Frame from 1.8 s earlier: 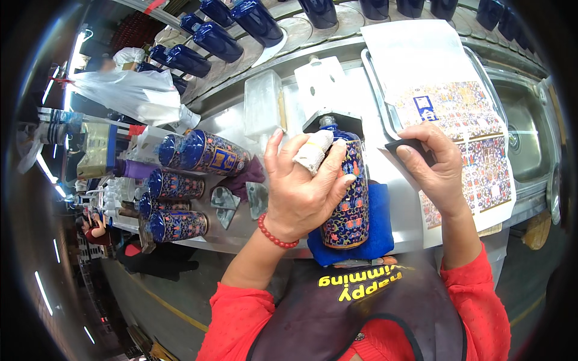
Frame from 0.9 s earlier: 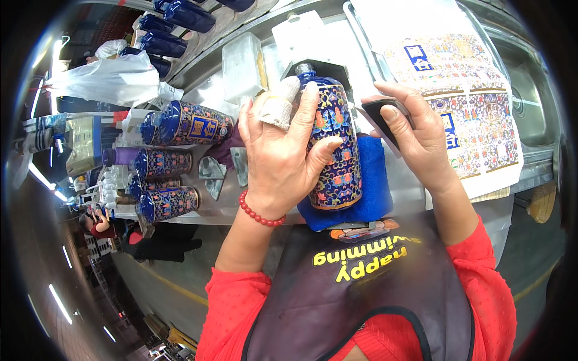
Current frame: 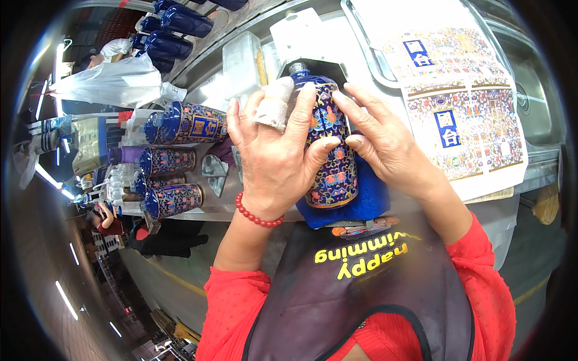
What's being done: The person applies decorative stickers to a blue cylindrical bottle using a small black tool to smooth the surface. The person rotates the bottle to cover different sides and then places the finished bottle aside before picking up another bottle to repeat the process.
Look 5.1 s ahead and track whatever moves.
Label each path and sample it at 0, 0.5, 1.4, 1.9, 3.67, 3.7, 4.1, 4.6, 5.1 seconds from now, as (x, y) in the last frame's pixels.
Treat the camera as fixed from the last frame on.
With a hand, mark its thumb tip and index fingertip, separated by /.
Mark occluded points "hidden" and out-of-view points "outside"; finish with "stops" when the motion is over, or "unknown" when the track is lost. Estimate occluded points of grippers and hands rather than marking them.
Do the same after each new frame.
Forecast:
blue bottle with floral decal: (325, 140) (326, 140) (320, 140) (318, 136) (313, 138) (313, 138) (318, 140) stops
small black squeegee: hidden hidden hidden hidden (327, 199) (333, 207) (363, 176) (389, 140) (344, 210)
left hand: (340, 141)/(310, 89) (341, 143)/(308, 86) (346, 184)/(297, 114) (340, 171)/(313, 118) (330, 206)/(283, 135) (329, 210)/(285, 139) (353, 214)/(309, 144) (359, 203)/(319, 137) (343, 205)/(298, 151)
right hand: (348, 137)/(337, 94) (348, 141)/(340, 100) (349, 171)/(336, 126) (347, 176)/(331, 135) (331, 178)/(323, 172) (331, 194)/(327, 186) (366, 185)/(359, 171) (386, 135)/(385, 134) (358, 220)/(349, 218)

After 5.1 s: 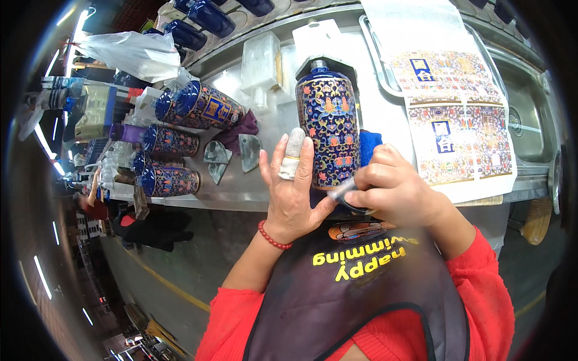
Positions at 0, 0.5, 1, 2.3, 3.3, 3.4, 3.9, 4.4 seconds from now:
small black squeegee: (348, 194) (376, 156) (376, 151) (340, 229) (347, 191) (341, 208) (340, 220) (386, 172)
left hand: (344, 196)/(310, 137) (341, 199)/(347, 171) (337, 199)/(341, 174) (350, 182)/(308, 122) (348, 180)/(311, 121) (347, 181)/(310, 121) (353, 180)/(310, 120) (357, 193)/(307, 126)
right hand: (360, 205)/(353, 200) (366, 167)/(368, 150) (373, 162)/(376, 147) (363, 217)/(349, 213) (359, 205)/(349, 196) (360, 219)/(347, 214) (358, 218)/(342, 210) (379, 181)/(380, 165)

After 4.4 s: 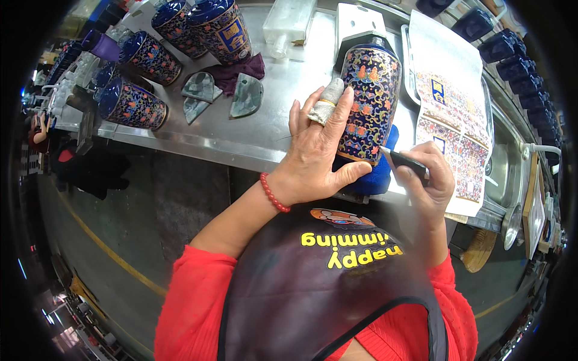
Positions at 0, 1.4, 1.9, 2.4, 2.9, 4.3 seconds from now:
small black squeegee: (405, 162) (399, 160) (398, 157) (399, 155) (400, 155) (372, 170)
left hand: (369, 173)/(350, 89) (359, 156)/(346, 96) (348, 169)/(351, 111) (347, 160)/(336, 105) (350, 167)/(344, 104) (349, 163)/(340, 101)
right hand: (395, 169)/(402, 154) (390, 163)/(397, 148) (386, 162)/(396, 145) (389, 160)/(399, 144) (388, 159)/(399, 144) (376, 187)/(371, 172)

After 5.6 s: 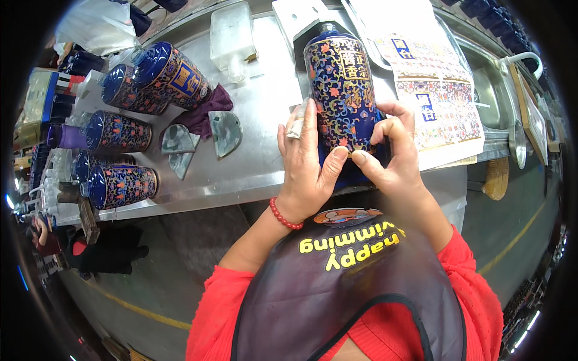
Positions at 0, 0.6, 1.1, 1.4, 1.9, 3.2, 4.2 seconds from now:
small black squeegee: (385, 149) (382, 147) (397, 141) (398, 145) stops
left hand: (346, 151)/(307, 101) (345, 151)/(307, 101) (356, 162)/(332, 105) (329, 163)/(346, 151) (319, 173)/(336, 160) (330, 180)/(335, 158) (343, 156)/(326, 113)
right hand: (352, 156)/(374, 139) (356, 157)/(374, 138) (372, 153)/(385, 136) (373, 152)/(383, 139) (373, 148)/(382, 138) stops

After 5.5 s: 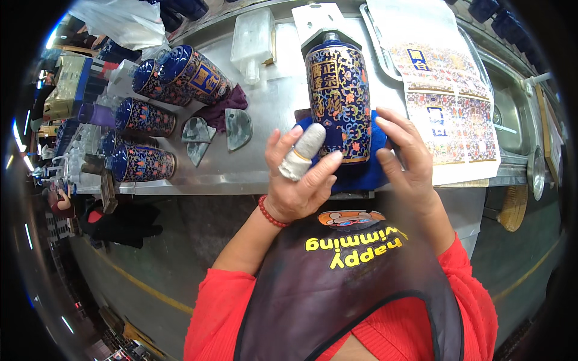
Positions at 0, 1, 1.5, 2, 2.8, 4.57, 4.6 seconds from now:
small black squeegee: (397, 153) (399, 142) (400, 137) (395, 148) (350, 164) (348, 186) (353, 180)
left hand: (330, 173)/(338, 156) (332, 172)/(336, 149) (352, 165)/(328, 111) (334, 176)/(348, 165) (338, 162)/(320, 116) (346, 155)/(329, 95) (345, 154)/(330, 95)
right hand: (377, 150)/(377, 118) (352, 162)/(368, 93) (383, 143)/(388, 106) (392, 143)/(398, 134) (362, 188)/(358, 180) stops

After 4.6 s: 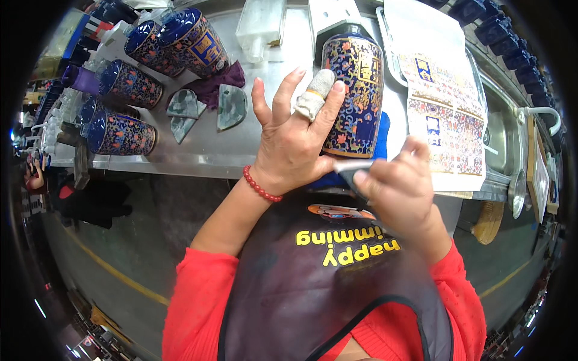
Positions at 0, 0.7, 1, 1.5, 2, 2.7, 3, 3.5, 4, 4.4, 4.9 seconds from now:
small black squeegee: (353, 175) (355, 163) (355, 164) (349, 167) (355, 172) (357, 180) (382, 166) (392, 146) (389, 142) (390, 136) (399, 138)
left hand: (345, 148)/(343, 85) (350, 147)/(344, 86) (353, 151)/(346, 83) (352, 147)/(345, 86) (343, 152)/(339, 88) (352, 156)/(319, 91) (355, 158)/(322, 90) (361, 162)/(340, 94) (356, 170)/(338, 91) (360, 170)/(338, 87) (364, 189)/(357, 117)
right hand: (360, 183)/(357, 176) (365, 176)/(364, 169) (366, 181)/(361, 172) (358, 180)/(354, 174) (365, 181)/(361, 175) (366, 189)/(365, 178) (374, 176)/(386, 162) (389, 161)/(405, 146) (388, 154)/(400, 140) (389, 149)/(400, 137) (391, 145)/(400, 134)

